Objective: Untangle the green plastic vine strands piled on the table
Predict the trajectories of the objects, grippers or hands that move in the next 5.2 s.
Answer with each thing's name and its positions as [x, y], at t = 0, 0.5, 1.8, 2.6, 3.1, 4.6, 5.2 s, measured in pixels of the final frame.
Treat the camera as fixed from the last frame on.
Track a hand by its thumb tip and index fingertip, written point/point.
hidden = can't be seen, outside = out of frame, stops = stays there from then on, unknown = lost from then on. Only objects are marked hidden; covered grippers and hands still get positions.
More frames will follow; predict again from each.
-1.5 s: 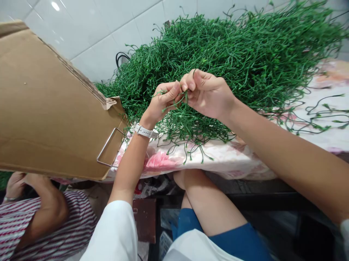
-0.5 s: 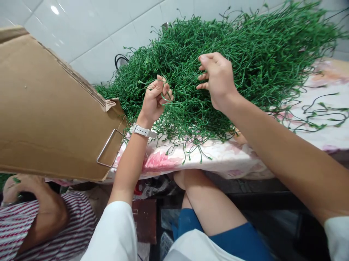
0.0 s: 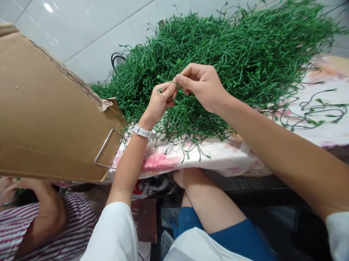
green plastic vine strand: [170, 86] [181, 95] [158, 87] [179, 79] [177, 84] [152, 100] [170, 103]
left hand: [180, 78]/[172, 97] [182, 86]/[175, 104] [159, 67]/[162, 85] [181, 83]/[174, 91] [178, 83]/[164, 96] [151, 75]/[143, 93] [168, 83]/[151, 98]
right hand: [174, 73]/[182, 82] [178, 74]/[189, 85] [170, 102]/[168, 94] [177, 76]/[188, 72] [181, 77]/[181, 83] [176, 79]/[182, 76] [169, 95]/[177, 104]

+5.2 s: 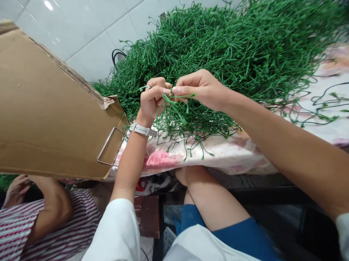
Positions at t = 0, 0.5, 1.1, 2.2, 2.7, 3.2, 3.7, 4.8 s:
green plastic vine strand: [172, 100] [172, 103] [156, 98] [176, 85] [179, 102] [178, 88] [177, 72] [177, 83]
right hand: [171, 91]/[179, 101] [185, 93]/[186, 100] [181, 67]/[187, 71] [178, 79]/[178, 80] [184, 63]/[195, 75] [177, 85]/[181, 69] [176, 74]/[179, 74] [174, 82]/[181, 80]

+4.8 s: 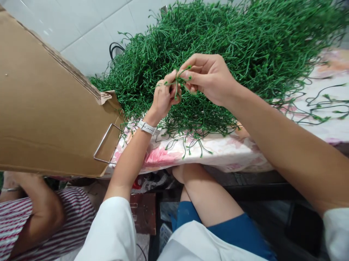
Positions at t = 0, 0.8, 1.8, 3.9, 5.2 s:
green plastic vine strand: [178, 78] [189, 87] [179, 82] [186, 80] [156, 74]
left hand: [173, 64]/[172, 89] [187, 71]/[176, 101] [172, 60]/[167, 90] [174, 89]/[166, 100] [134, 54]/[155, 71]
right hand: [175, 77]/[183, 76] [182, 62]/[190, 75] [184, 62]/[188, 56] [194, 57]/[199, 73] [187, 63]/[183, 64]

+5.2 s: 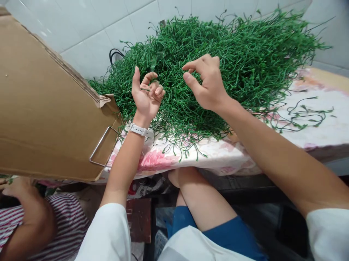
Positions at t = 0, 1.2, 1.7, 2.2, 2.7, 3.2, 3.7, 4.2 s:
tangled green plastic vine strand: hidden hidden hidden hidden hidden [159, 43] [182, 36] outside
left hand: [135, 62]/[154, 78] [167, 84]/[167, 84] [162, 98]/[165, 99] [160, 97]/[162, 99] [145, 56]/[143, 60] [159, 42]/[160, 50] [185, 34]/[176, 4] [161, 62]/[159, 51]

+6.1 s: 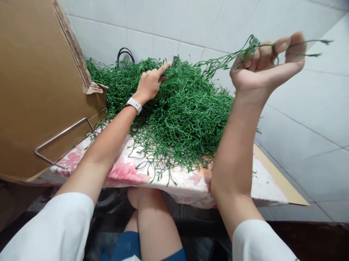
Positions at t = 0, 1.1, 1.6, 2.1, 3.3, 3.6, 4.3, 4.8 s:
tangled green plastic vine strand: [251, 49] [299, 50] [222, 50] [188, 114] [167, 177] [188, 181] [185, 179] [176, 154]
left hand: [164, 78]/[169, 63] [182, 59]/[177, 57] [206, 70]/[198, 71] [175, 126]/[169, 122] [159, 165]/[150, 169] [154, 163]/[146, 163] [154, 163]/[147, 159] [158, 165]/[148, 156]
right hand: [302, 34]/[286, 60] outside/[265, 31] [232, 9]/[232, 38] [197, 105]/[196, 101] [196, 194]/[188, 199] [348, 229]/[274, 217] [258, 198]/[236, 204] [207, 121]/[203, 116]

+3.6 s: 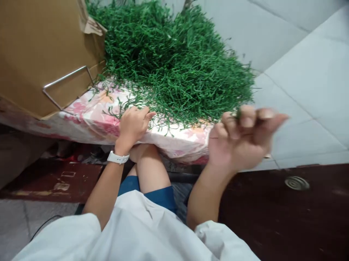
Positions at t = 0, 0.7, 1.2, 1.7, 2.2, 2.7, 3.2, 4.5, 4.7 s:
tangled green plastic vine strand: [188, 121] [186, 122] [179, 107] [156, 110] [159, 111] [164, 115] [163, 118] [171, 121] [174, 120]
left hand: [158, 113]/[149, 118] [158, 113]/[151, 114] [161, 116]/[152, 111] [158, 121]/[150, 102] [152, 112]/[152, 109] [156, 112]/[156, 102] [161, 114]/[162, 113] [167, 119]/[161, 127] [169, 121]/[160, 129]
right hand: [296, 117]/[250, 127] [243, 116]/[225, 125] [215, 67]/[210, 69] [164, 107]/[165, 107] [165, 112]/[170, 107] [170, 113]/[175, 109] [166, 119]/[168, 117] [181, 110]/[178, 117] [188, 108]/[184, 116]

